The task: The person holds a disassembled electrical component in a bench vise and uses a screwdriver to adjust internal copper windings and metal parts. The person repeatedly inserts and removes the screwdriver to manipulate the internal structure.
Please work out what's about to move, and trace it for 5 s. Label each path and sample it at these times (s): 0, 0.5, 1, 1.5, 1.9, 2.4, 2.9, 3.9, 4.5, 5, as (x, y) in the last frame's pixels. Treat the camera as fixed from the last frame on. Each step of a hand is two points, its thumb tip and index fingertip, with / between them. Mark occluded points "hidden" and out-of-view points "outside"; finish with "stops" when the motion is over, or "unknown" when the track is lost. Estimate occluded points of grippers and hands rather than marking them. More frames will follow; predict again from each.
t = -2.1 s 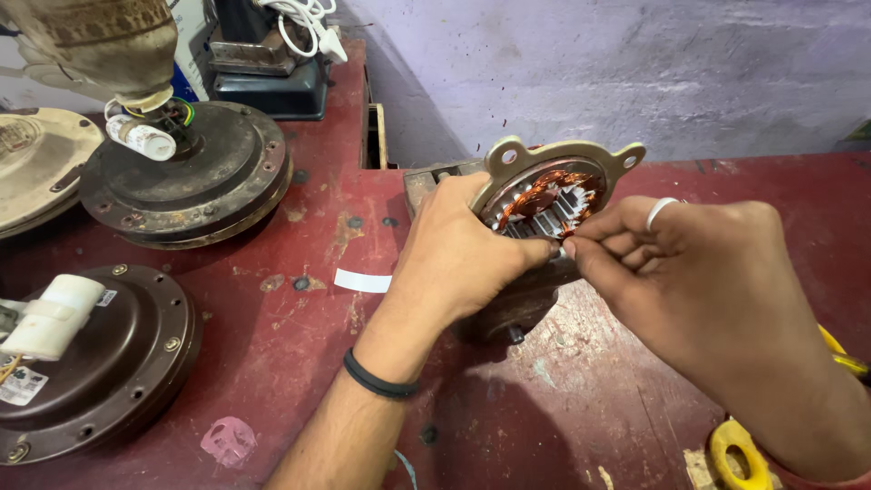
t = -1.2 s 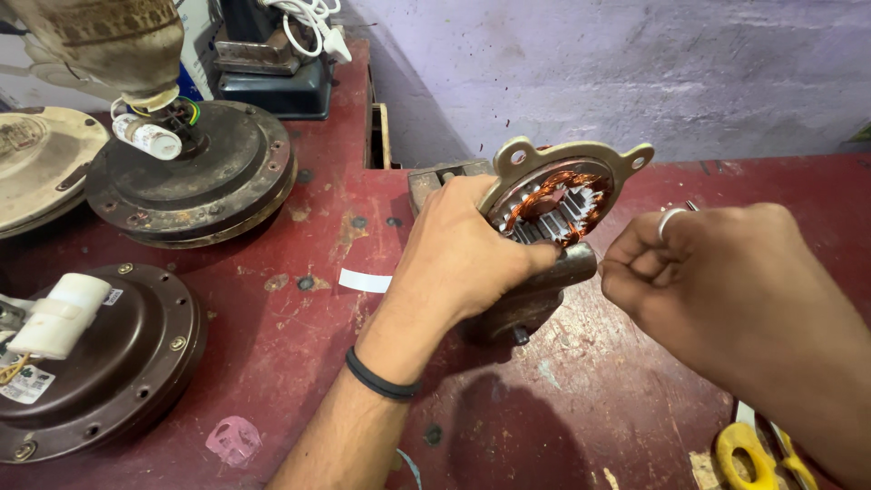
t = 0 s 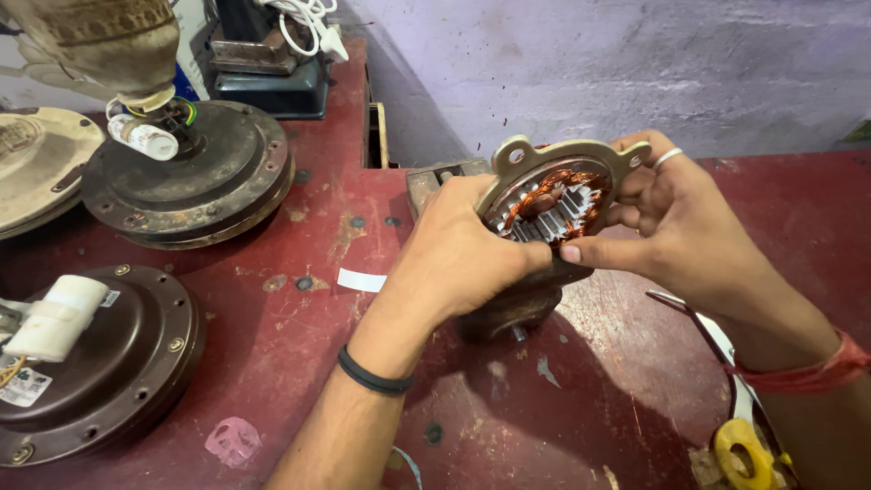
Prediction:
left hand: (550, 252)/(537, 223) (552, 253)/(533, 218) (551, 246)/(532, 199) (553, 243)/(527, 217) (550, 244)/(523, 222) (557, 244)/(523, 224) (564, 245)/(546, 179) (569, 242)/(544, 145) (561, 236)/(547, 168) (543, 226)/(545, 190)
right hand: (577, 247)/(594, 171) (568, 250)/(567, 164) (562, 250)/(564, 160) (564, 242)/(567, 159) (573, 249)/(580, 161) (577, 243)/(585, 167) (589, 321)/(616, 259) (617, 292)/(613, 280) (586, 223)/(609, 220) (585, 260)/(582, 231)

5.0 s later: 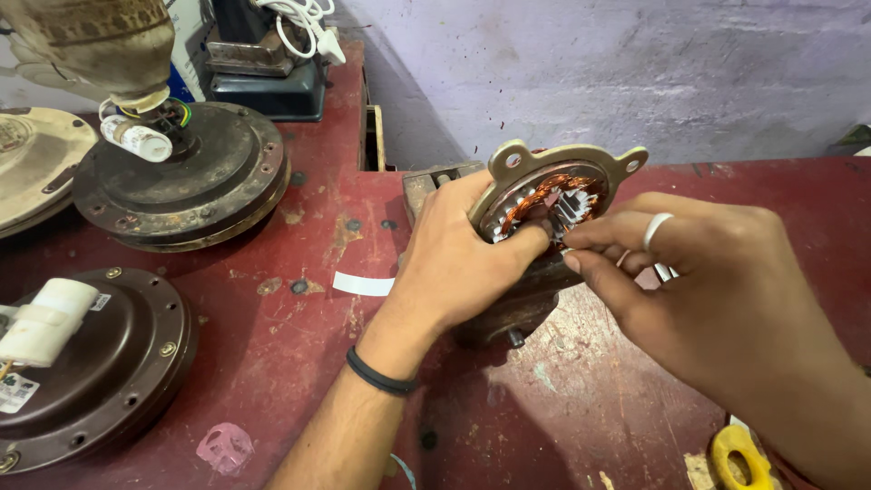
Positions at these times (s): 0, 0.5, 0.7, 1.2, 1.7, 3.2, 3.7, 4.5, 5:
left hand: (539, 229)/(541, 193) (533, 234)/(552, 194) (534, 237)/(552, 209) (530, 242)/(533, 222) (534, 264)/(537, 229) (542, 256)/(539, 229) (539, 257)/(535, 223) (547, 256)/(541, 206) (544, 253)/(534, 219)
right hand: (581, 263)/(578, 234) (573, 257)/(570, 228) (561, 274)/(563, 240) (557, 270)/(560, 245) (559, 270)/(555, 242) (589, 264)/(593, 259) (596, 285)/(621, 279) (561, 256)/(556, 166) (603, 270)/(613, 241)

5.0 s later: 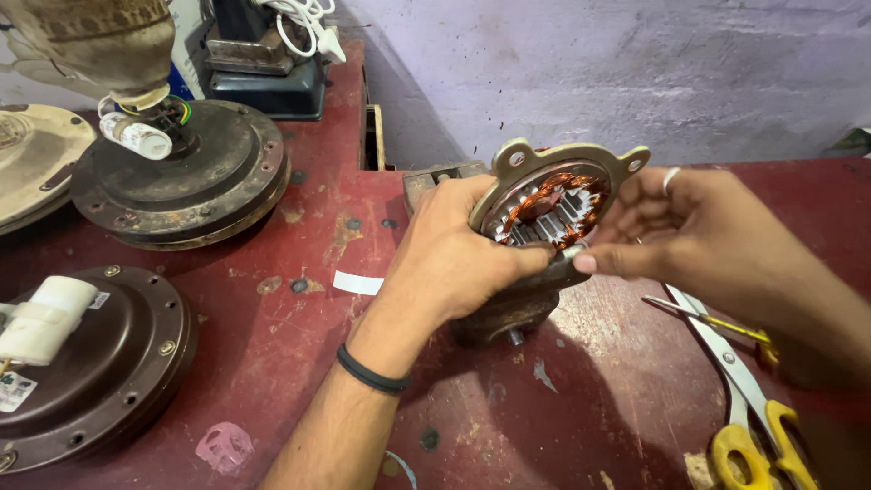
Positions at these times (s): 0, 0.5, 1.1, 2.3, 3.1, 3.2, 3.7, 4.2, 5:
motor stator with copper windings in a metal housing: (550, 206) (547, 206) (550, 205) (547, 214) (541, 216) stops
left hand: (544, 253)/(534, 218) (539, 256)/(529, 226) (542, 255)/(531, 232) (543, 243)/(525, 191) (515, 269)/(522, 236) (516, 276)/(524, 217) (550, 263)/(519, 230) (541, 259)/(510, 231) (545, 262)/(510, 235)
right hand: (602, 270)/(612, 242) (602, 269)/(611, 267) (621, 289)/(623, 285) (562, 256)/(561, 183) (562, 260)/(560, 199) (558, 256)/(557, 196) (568, 277)/(592, 267) (600, 260)/(594, 257) (584, 257)/(594, 252)

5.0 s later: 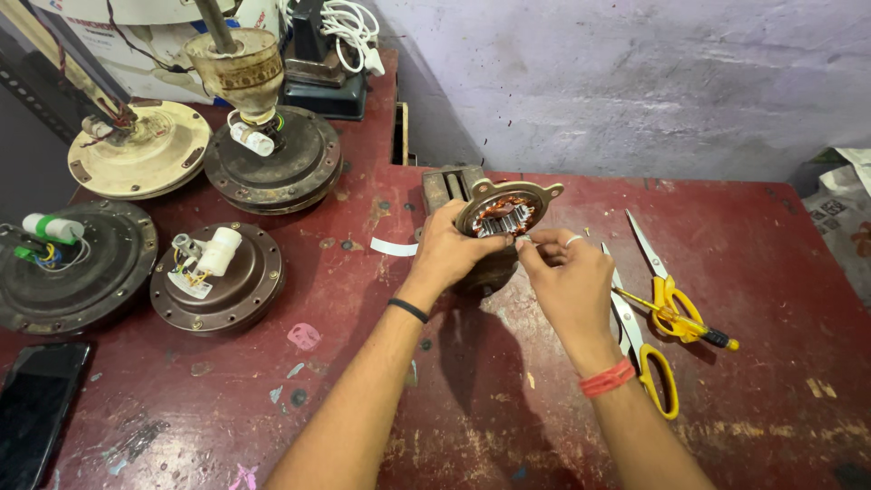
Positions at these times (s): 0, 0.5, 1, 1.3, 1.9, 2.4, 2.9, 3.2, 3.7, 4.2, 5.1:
left hand: (506, 242)/(489, 223) (502, 241)/(493, 221) (505, 242)/(495, 221) (503, 240)/(493, 221) (484, 240)/(495, 226) (495, 246)/(496, 215) (488, 251)/(490, 221) (487, 250)/(488, 217) (487, 248)/(488, 217) (488, 248)/(487, 218) (493, 243)/(491, 209)
right hand: (525, 241)/(534, 238) (514, 226)/(514, 241) (520, 227)/(522, 239) (519, 227)/(519, 242) (520, 226)/(520, 242) (522, 227)/(522, 237) (518, 227)/(518, 236) (522, 235)/(524, 236) (520, 229)/(522, 230) stops

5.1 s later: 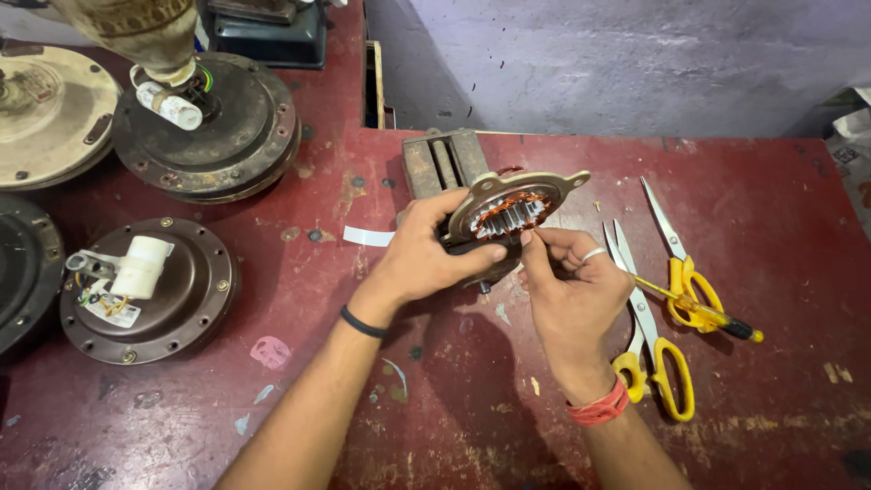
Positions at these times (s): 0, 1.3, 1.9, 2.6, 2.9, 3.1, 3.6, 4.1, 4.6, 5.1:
yellow screwdriver with black tape: (689, 305) (689, 305) (685, 306) (687, 260) (753, 235) (700, 328) (626, 344) (604, 341) (617, 354) (613, 350)
left hand: (498, 254)/(494, 206) (525, 234)/(512, 203) (527, 235)/(515, 203) (528, 237)/(510, 211) (526, 236)/(508, 215) (524, 235)/(505, 218) (523, 235)/(507, 215) (516, 236)/(501, 212) stops
right hand: (530, 235)/(534, 232) (535, 260)/(540, 248) (669, 298)/(660, 317) (675, 281)/(685, 275) (717, 263)/(707, 259) (624, 293)/(651, 289) (575, 295)/(594, 299) (564, 296)/(582, 309) (569, 301)/(593, 314) (565, 292)/(589, 311)

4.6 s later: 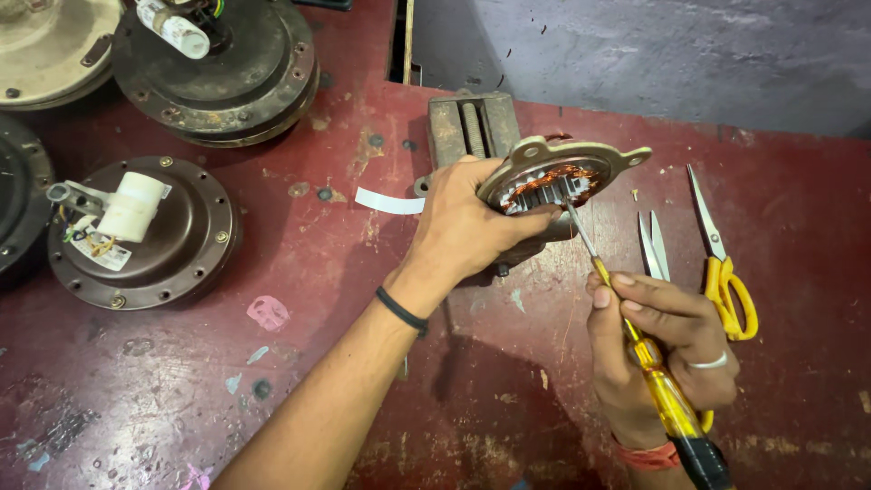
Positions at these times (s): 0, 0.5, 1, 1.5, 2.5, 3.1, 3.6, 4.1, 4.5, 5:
yellow screwdriver with black tape: (644, 351) (639, 346) (647, 349) (646, 350) (644, 360) (627, 348) (638, 355) (643, 358) (679, 400) (648, 384)
left hand: (548, 216)/(535, 187) (551, 216)/(534, 188) (547, 215)/(534, 185) (548, 215)/(537, 186) (549, 214)/(536, 187) (562, 214)/(545, 188) (562, 217)/(549, 183) (561, 218)/(551, 177) (560, 228)/(548, 187) (550, 226)/(548, 170)
right hand: (604, 289)/(630, 307) (599, 279)/(624, 303) (609, 278)/(625, 302) (606, 278)/(625, 306) (600, 278)/(618, 303) (584, 274)/(602, 291) (587, 282)/(602, 297) (592, 273)/(612, 284) (613, 304)/(633, 325) (584, 301)/(602, 312)

